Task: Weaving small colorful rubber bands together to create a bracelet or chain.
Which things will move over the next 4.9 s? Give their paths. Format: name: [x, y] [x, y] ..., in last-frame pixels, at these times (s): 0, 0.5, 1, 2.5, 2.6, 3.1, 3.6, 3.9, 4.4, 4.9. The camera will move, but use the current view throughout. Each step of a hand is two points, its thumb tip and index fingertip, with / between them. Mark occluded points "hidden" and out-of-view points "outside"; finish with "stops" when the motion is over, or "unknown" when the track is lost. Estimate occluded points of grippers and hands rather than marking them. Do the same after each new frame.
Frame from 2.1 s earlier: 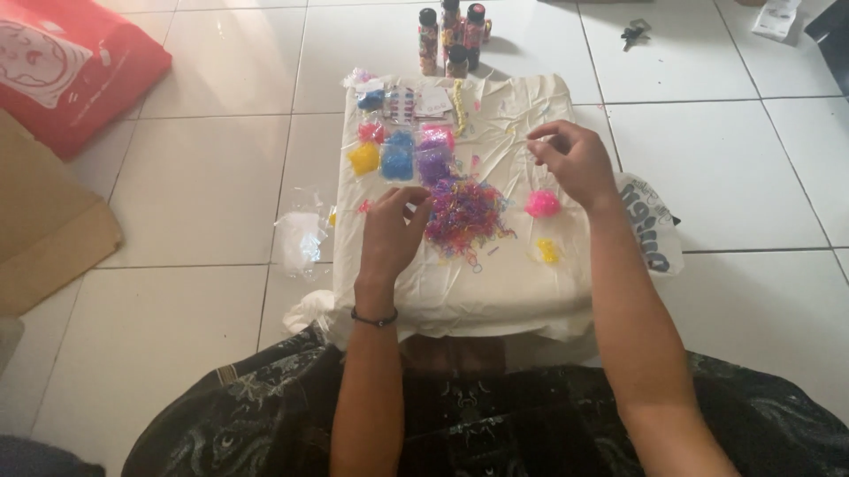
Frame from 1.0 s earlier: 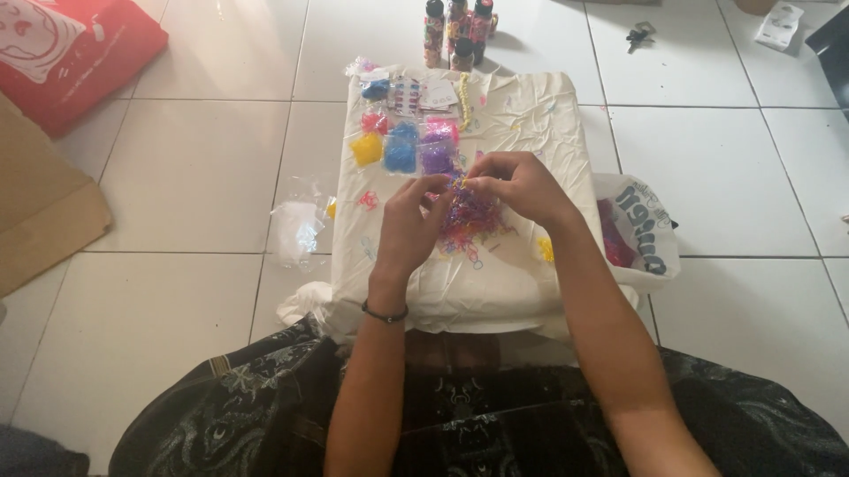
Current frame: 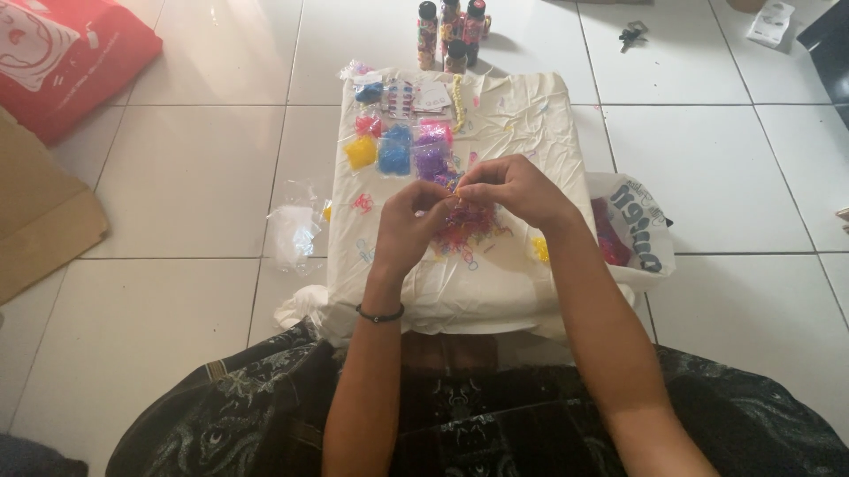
left hand: [456, 205]/[448, 198] [455, 207]/[448, 197] [441, 205]/[441, 195] [447, 196]/[439, 187] [448, 196]/[439, 188] [446, 194]/[437, 187] [442, 194]/[442, 190] [445, 194]/[439, 188] [442, 189]/[438, 185] [449, 192]/[443, 186]

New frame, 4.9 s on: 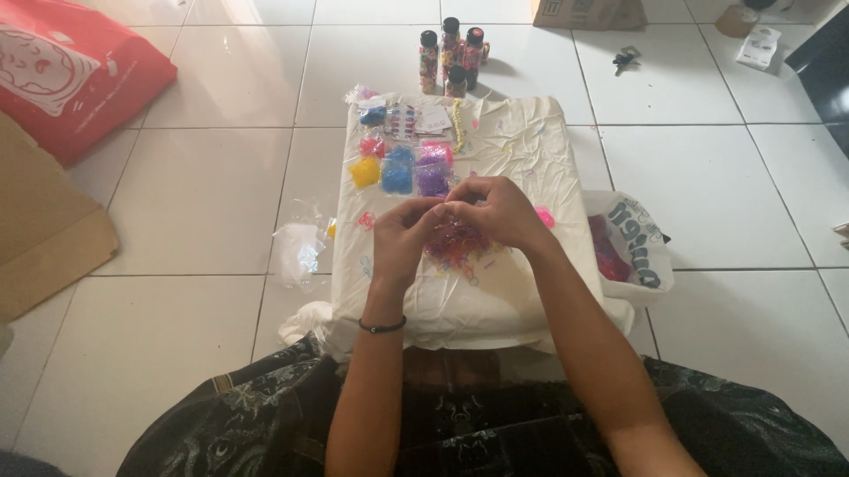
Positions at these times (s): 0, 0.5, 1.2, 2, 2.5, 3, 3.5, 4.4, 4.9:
small yellow rubber band: [443, 203] [441, 201] [520, 230] [543, 240] hidden hidden hidden hidden hidden
left hand: [446, 208]/[441, 203] [439, 205]/[437, 200] [438, 207]/[439, 202] [431, 212]/[431, 205] [443, 232]/[429, 209] [446, 241]/[444, 215] [437, 236]/[441, 215] [437, 245]/[443, 233] [445, 238]/[443, 233]
right hand: [450, 211]/[446, 207] [443, 214]/[444, 202] [523, 233]/[527, 236] [549, 241]/[554, 235] [494, 234]/[487, 217] [476, 222]/[461, 213] [492, 218]/[479, 209] [473, 234]/[456, 230] [465, 241]/[455, 225]

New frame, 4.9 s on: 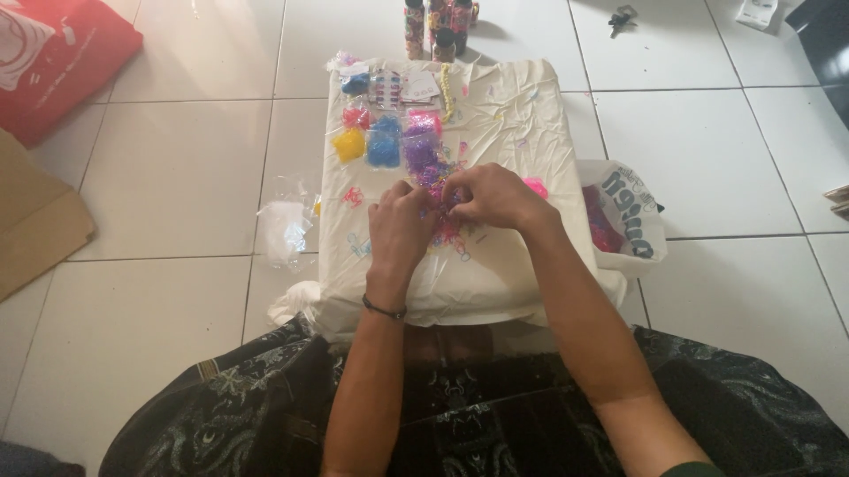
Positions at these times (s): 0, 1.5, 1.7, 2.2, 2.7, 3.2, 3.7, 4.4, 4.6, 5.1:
small yellow rubber band: hidden hidden hidden [468, 198] [453, 202] [455, 198] [450, 201] [447, 190] [451, 191] hidden
left hand: [436, 214]/[433, 209] [441, 205]/[433, 204] [440, 205]/[432, 203] [445, 204]/[440, 202] [456, 217]/[453, 214] [462, 214]/[458, 210] [448, 201]/[440, 197] [452, 200]/[444, 192] [456, 204]/[447, 196] [521, 240]/[522, 234]
right hand: [457, 216]/[446, 200] [477, 208]/[487, 208] [484, 208]/[484, 211] [477, 200]/[476, 202] [462, 206]/[461, 205] [463, 204]/[464, 204] [464, 201]/[463, 202] [454, 197]/[452, 199] [460, 195]/[457, 198] [529, 151]/[525, 158]

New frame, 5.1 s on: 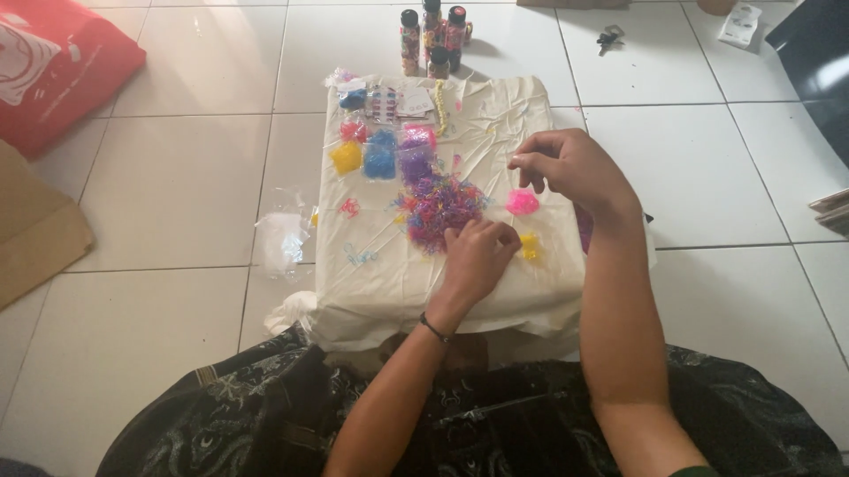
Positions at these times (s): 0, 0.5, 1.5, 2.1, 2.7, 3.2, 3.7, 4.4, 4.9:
small yellow rubber band: hidden hidden hidden hidden [435, 192] [450, 199] [523, 235] hidden hidden
left hand: [514, 248]/[515, 243] [500, 222]/[499, 206] [397, 227]/[394, 218] [400, 217]/[396, 215] [436, 200]/[420, 192] [449, 206]/[434, 196] [454, 216]/[453, 205] [478, 221]/[463, 206] [477, 222]/[463, 208]
right hand: [520, 162]/[516, 169] [523, 167]/[515, 174] [516, 182]/[506, 180] [514, 183]/[504, 181] [458, 206]/[451, 188] [461, 198]/[456, 198] [528, 233]/[531, 229] [484, 222]/[475, 212] [488, 216]/[485, 215]

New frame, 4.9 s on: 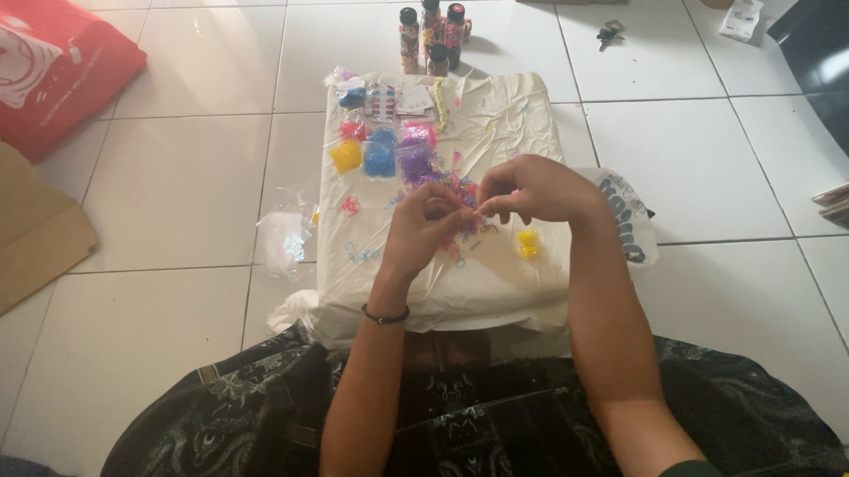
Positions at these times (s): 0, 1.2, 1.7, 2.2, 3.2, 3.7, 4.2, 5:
left hand: [475, 216]/[461, 203] [469, 233]/[455, 190] [446, 211]/[441, 183] [456, 240]/[456, 207] [443, 229]/[440, 219] [440, 222]/[440, 214] [441, 217]/[441, 216] [436, 196]/[431, 192]
right hand: [487, 211]/[483, 209] [523, 193]/[526, 184] [502, 199]/[502, 190] [492, 236]/[488, 226] [461, 218]/[463, 214] [460, 212]/[467, 212] [466, 200]/[469, 197] [453, 194]/[445, 192]

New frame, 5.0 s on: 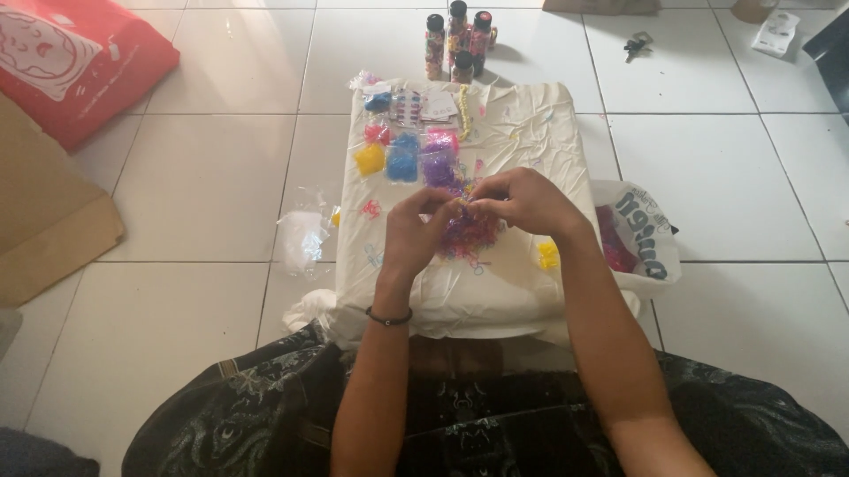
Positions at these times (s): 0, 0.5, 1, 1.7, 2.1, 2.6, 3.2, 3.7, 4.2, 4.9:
left hand: [460, 208]/[455, 203] [463, 204]/[459, 203] [464, 204]/[459, 204] [457, 203]/[458, 205] [458, 205]/[458, 202] [455, 203]/[456, 201] [456, 203]/[454, 203] [453, 201]/[450, 201] [443, 197]/[441, 197] [452, 207]/[448, 204]
right hand: [478, 206]/[470, 203] [466, 205]/[460, 188] [469, 202]/[464, 200] [473, 197]/[467, 201] [475, 196]/[471, 197] [475, 194]/[470, 195] [471, 197]/[467, 197] [470, 198]/[467, 198] [467, 200]/[464, 199] [466, 201]/[460, 203]

